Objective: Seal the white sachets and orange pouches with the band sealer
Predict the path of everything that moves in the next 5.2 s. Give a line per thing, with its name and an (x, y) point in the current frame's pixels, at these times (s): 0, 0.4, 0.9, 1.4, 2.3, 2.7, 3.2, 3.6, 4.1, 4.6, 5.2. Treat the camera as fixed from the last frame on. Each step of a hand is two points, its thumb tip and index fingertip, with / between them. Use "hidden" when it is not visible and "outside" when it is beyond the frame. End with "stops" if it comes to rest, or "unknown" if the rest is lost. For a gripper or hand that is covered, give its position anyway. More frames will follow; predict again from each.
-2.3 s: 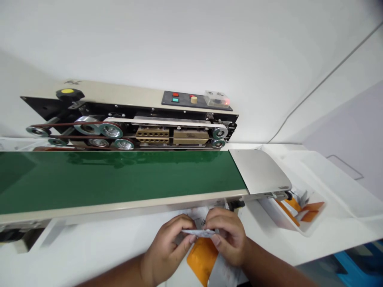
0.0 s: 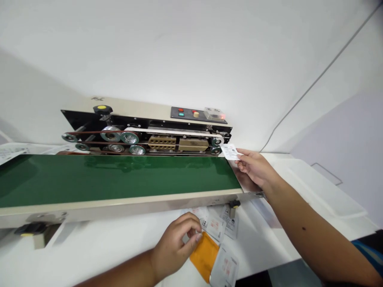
white printed sachet: (230, 151) (68, 148) (68, 148) (68, 148) (68, 148) (68, 148) (68, 148) (68, 148) (68, 148) hidden hidden
white printed sachet: (211, 224) (211, 224) (207, 214) (207, 211) (205, 220) (208, 217) (207, 216) (209, 210) (208, 212) (208, 214) (208, 216)
left hand: (200, 233)/(201, 237) (202, 236)/(204, 237) (197, 243)/(206, 217) (197, 227)/(206, 218) (198, 227)/(198, 232) (195, 225)/(195, 232) (198, 228)/(198, 229) (202, 236)/(205, 232) (200, 233)/(200, 238) (200, 230)/(202, 235) (203, 235)/(205, 237)
right hand: (236, 156)/(231, 151) (241, 164)/(245, 149) (215, 218)/(205, 210) (215, 220)/(204, 211) (209, 222)/(203, 218) (212, 231)/(204, 207) (211, 222)/(208, 218) (213, 212)/(210, 199) (212, 216)/(210, 194) (214, 218)/(212, 196) (214, 218)/(211, 198)

